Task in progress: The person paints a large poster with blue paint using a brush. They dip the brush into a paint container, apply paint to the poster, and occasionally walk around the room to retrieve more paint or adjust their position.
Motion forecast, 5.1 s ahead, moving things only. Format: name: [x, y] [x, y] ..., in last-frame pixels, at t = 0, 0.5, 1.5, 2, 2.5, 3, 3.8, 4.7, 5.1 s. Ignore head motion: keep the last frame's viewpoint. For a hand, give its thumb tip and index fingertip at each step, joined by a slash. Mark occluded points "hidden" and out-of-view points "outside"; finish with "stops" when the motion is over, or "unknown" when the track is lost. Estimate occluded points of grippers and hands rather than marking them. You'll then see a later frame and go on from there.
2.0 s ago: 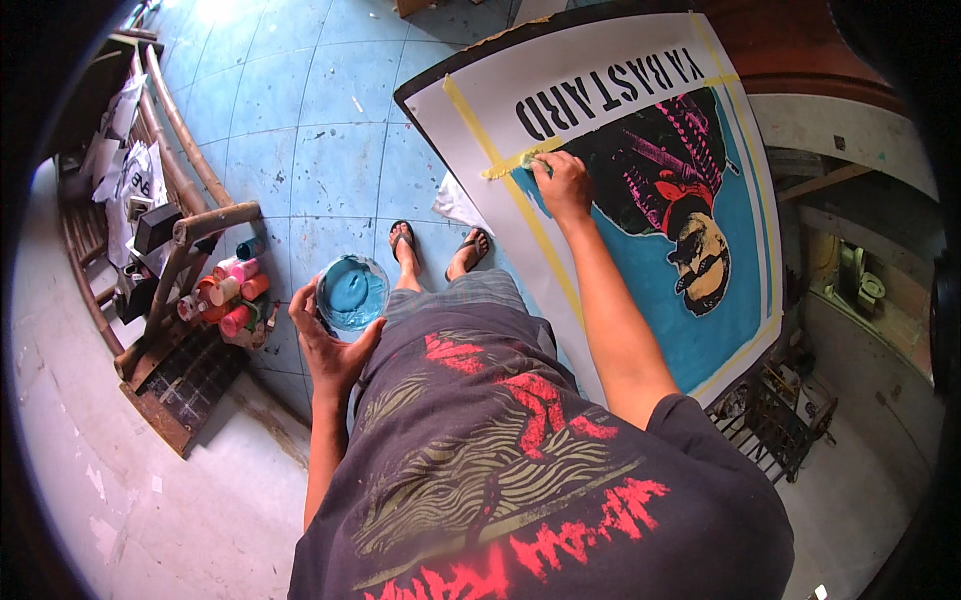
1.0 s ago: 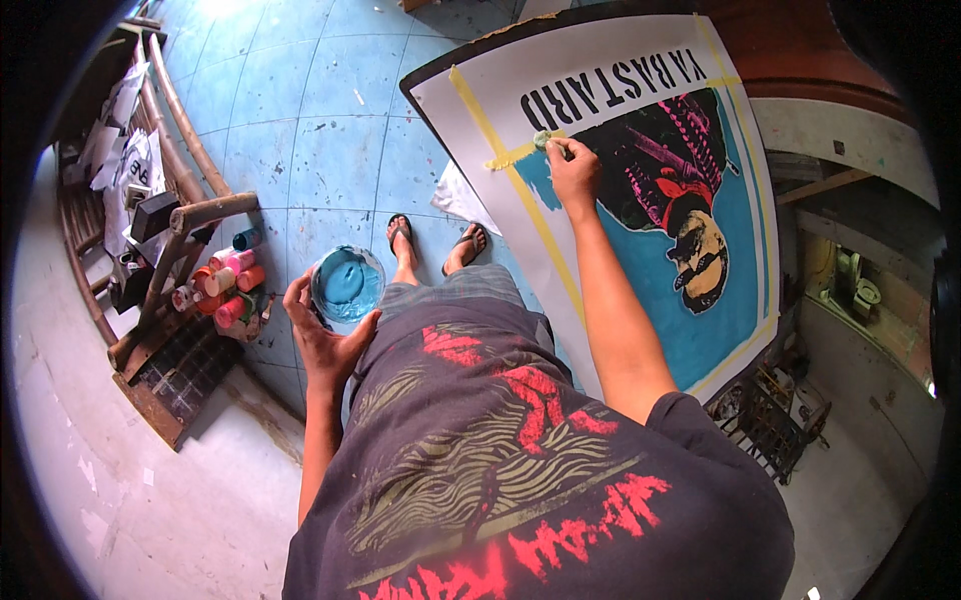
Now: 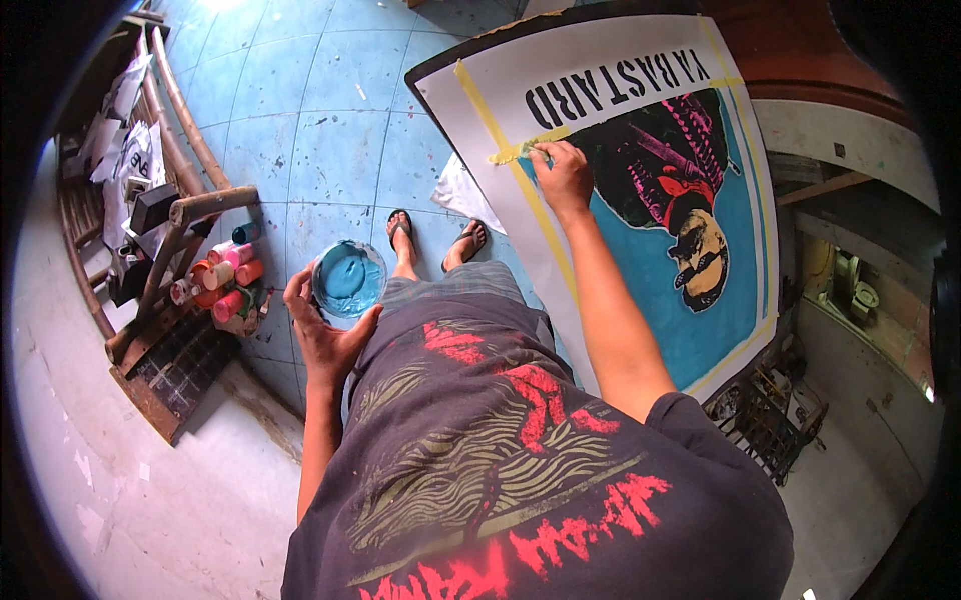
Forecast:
small sponge brush: [530, 150] [524, 155] [528, 153] [534, 165] [538, 179] [538, 180] [562, 215] [556, 164] [563, 206]
left hand: [373, 304]/[308, 267] [373, 306]/[306, 270] [372, 310]/[307, 272] [375, 309]/[311, 270] [380, 308]/[313, 269] [385, 308]/[320, 266] stops
right hand: [534, 153]/[540, 147] [526, 158]/[531, 151] [531, 158]/[537, 151] [536, 172]/[541, 166] [540, 187]/[544, 179] [539, 188]/[544, 182] [567, 218]/[570, 212] [560, 173]/[565, 167] [568, 211]/[573, 204]

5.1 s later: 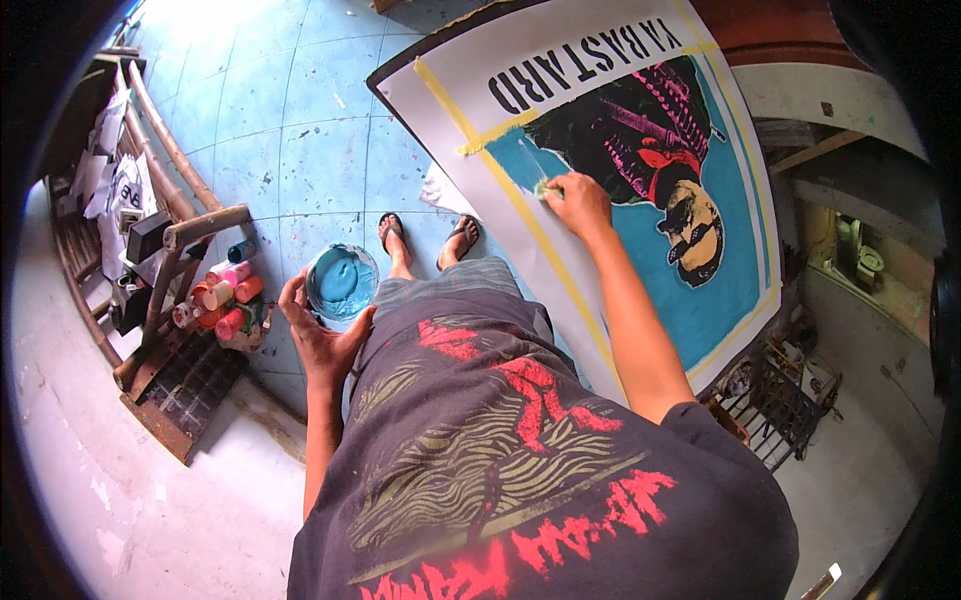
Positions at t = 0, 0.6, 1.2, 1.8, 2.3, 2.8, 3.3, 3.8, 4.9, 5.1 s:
clear cup of blue paint: [341, 282] [350, 268] [350, 278] [343, 278] [340, 277] [337, 276] [318, 252] [280, 154] [278, 111] [275, 111]
small sponge brush: [544, 189] [536, 181] [519, 137] [518, 142] [531, 135] [521, 154] [550, 156] [540, 163] [525, 158] [535, 160]
left hand: [365, 305]/[301, 273] [378, 297]/[310, 256] [377, 305]/[309, 267] [371, 302]/[303, 268] [368, 301]/[300, 267] [367, 301]/[299, 267] [344, 278]/[284, 238] [282, 186]/[259, 127] [268, 143]/[268, 81] [267, 141]/[266, 80]
right hand: [549, 194]/[553, 186] [540, 185]/[545, 182] [523, 139]/[529, 134] [525, 141]/[529, 139] [538, 136]/[540, 134] [528, 153]/[528, 148] [549, 150]/[551, 154] [542, 166]/[547, 172] [527, 158]/[531, 163] [536, 159]/[538, 164]

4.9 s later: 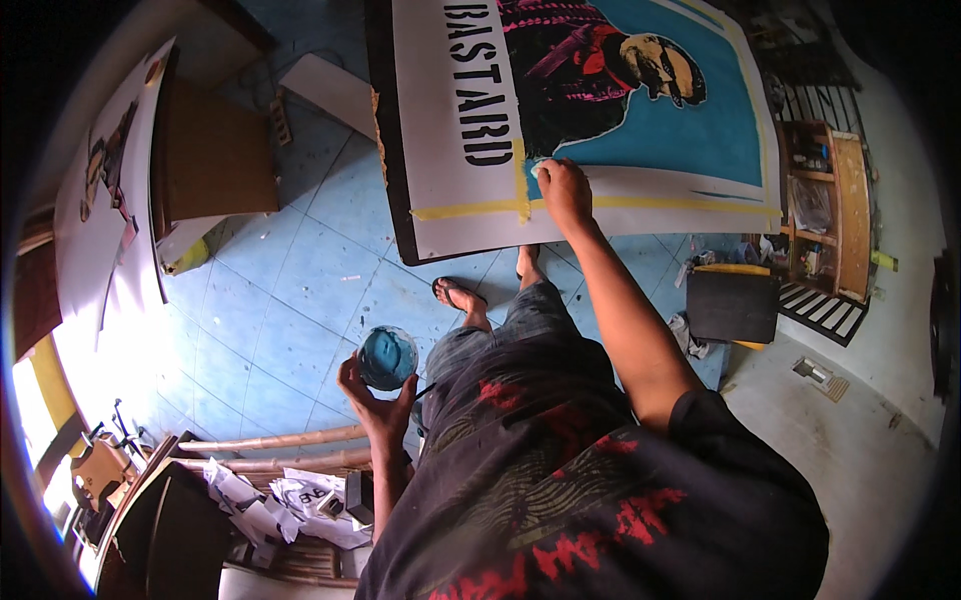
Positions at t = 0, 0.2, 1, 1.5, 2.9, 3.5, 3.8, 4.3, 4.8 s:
clear cup of blue paint: [386, 357] [384, 359] [377, 357] [374, 362] [374, 362] [380, 363] [384, 370] [398, 369] [481, 328]
small sponge brush: [539, 169] [546, 163] [545, 165] [550, 163] [545, 161] [544, 158] [548, 155] [565, 156] [599, 156]
left hand: [410, 377]/[351, 356] [408, 377]/[347, 357] [404, 376]/[342, 356] [399, 379]/[339, 362] [400, 380]/[339, 362] [407, 382]/[344, 366] [411, 385]/[348, 371] [424, 386]/[360, 376] [512, 339]/[444, 337]
right hand: [542, 169]/[545, 167] [547, 163]/[550, 162] [543, 159]/[551, 164] [546, 159]/[555, 165] [549, 166]/[550, 159] [546, 164]/[544, 158] [549, 161]/[547, 155] [569, 162]/[563, 151] [608, 161]/[598, 154]

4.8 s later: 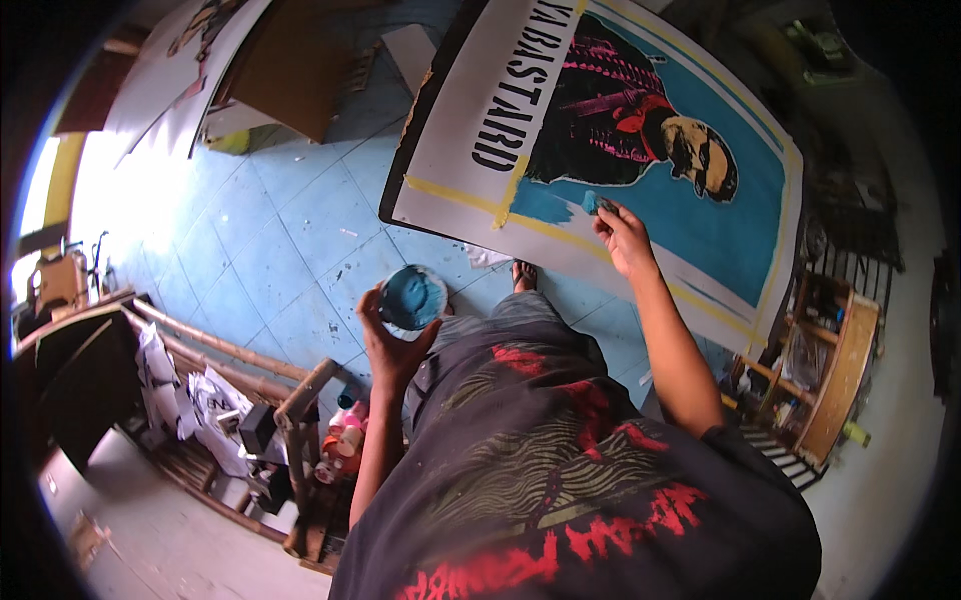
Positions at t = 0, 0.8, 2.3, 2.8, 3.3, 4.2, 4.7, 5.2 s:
clear cup of blue paint: [411, 297] [464, 378] [490, 326] [534, 274] [535, 280] [482, 362] stops
small sponge brush: [595, 202] [509, 199] [569, 188] [545, 263] [567, 225] [533, 211] [529, 205] [551, 217]
left hand: [435, 322]/[376, 287] [494, 382]/[432, 383] [521, 339]/[451, 329] [566, 293]/[500, 260] [560, 301]/[494, 269] [512, 369]/[446, 371] stops
right hand: [601, 209]/[596, 201] [514, 196]/[510, 189] [577, 191]/[572, 181] [560, 268]/[552, 257] [587, 215]/[575, 214] [539, 214]/[536, 205] [537, 211]/[531, 203] [558, 218]/[553, 212]

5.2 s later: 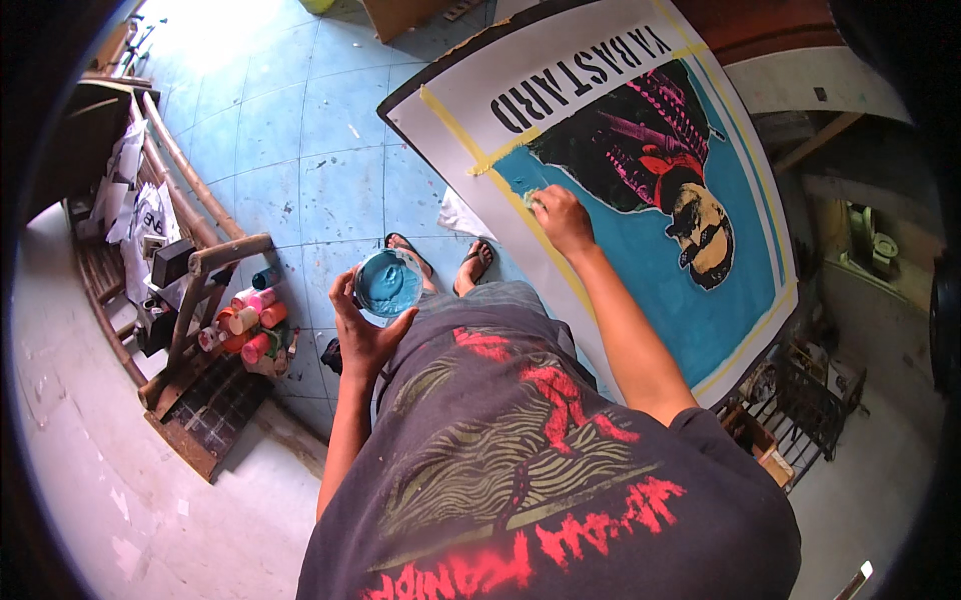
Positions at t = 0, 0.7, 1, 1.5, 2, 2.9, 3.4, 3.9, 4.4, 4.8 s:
clear cup of blue paint: [387, 283] [390, 282] [391, 281] [388, 282] [392, 280] [387, 282] [389, 280] [395, 277] [462, 242] [457, 242]
small sponge brush: [532, 199] [525, 179] [558, 230] [514, 175] [553, 230] [519, 167] [557, 204] [578, 245] [547, 213] [567, 209]
left hand: [413, 310]/[350, 269] [412, 310]/[352, 268] [413, 309]/[353, 268] [411, 308]/[350, 270] [414, 307]/[354, 267] [411, 308]/[350, 269] [414, 306]/[353, 267] [416, 302]/[357, 261] [475, 278]/[429, 213] [471, 274]/[426, 213]
right hand: [537, 205]/[536, 196] [530, 186]/[529, 179] [562, 232]/[560, 226] [518, 181]/[516, 173] [556, 234]/[554, 228] [522, 173]/[523, 167] [563, 209]/[562, 205] [582, 244]/[583, 241] [572, 211]/[561, 207] [583, 227]/[576, 220]

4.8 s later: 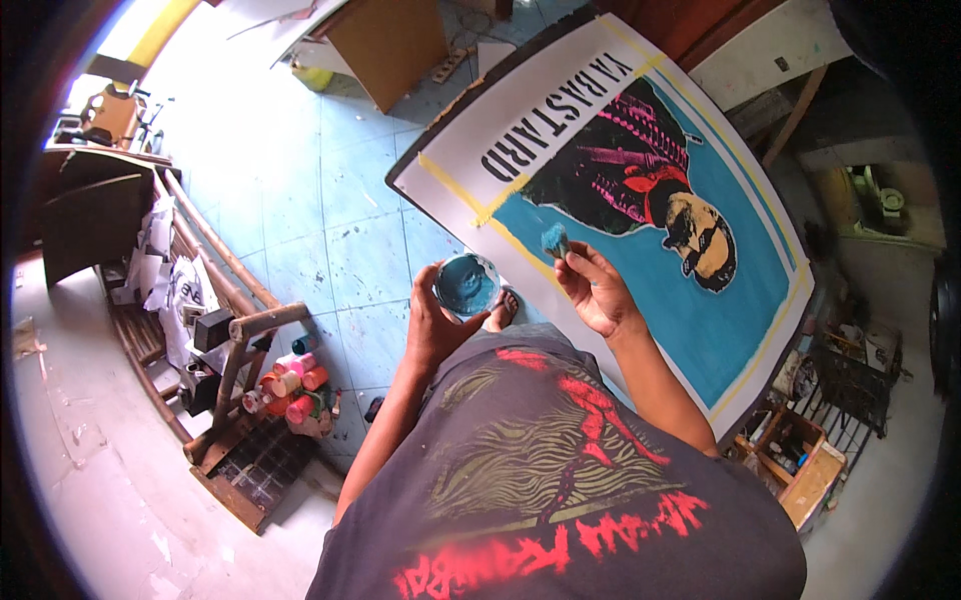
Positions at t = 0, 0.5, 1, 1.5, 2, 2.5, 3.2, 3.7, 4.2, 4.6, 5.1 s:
clear cup of blue paint: [467, 285] [486, 266] [488, 277] [440, 310] [431, 306] [427, 311] [412, 323] [414, 318] [415, 313] [410, 322] [404, 327]
small sponge brush: [556, 240] [507, 257] [528, 250] [586, 252] [575, 263] [561, 247] [532, 216] [578, 262] [572, 266] [547, 249] [523, 230]
left hand: [484, 313]/[437, 263] [503, 299]/[460, 240] [503, 309]/[459, 250] [460, 336]/[408, 292] [450, 333]/[399, 289] [446, 336]/[393, 295] [434, 346]/[376, 311] [437, 340]/[379, 306] [437, 337]/[381, 299] [434, 341]/[375, 306] [427, 348]/[367, 316]
right hand: [571, 253]/[565, 248] [524, 274]/[516, 256] [543, 256]/[538, 248] [590, 258]/[593, 250] [579, 271]/[580, 261] [564, 259]/[563, 248] [536, 219]/[535, 212] [581, 271]/[582, 261] [575, 279]/[575, 269] [548, 259]/[547, 251] [527, 239]/[524, 230]

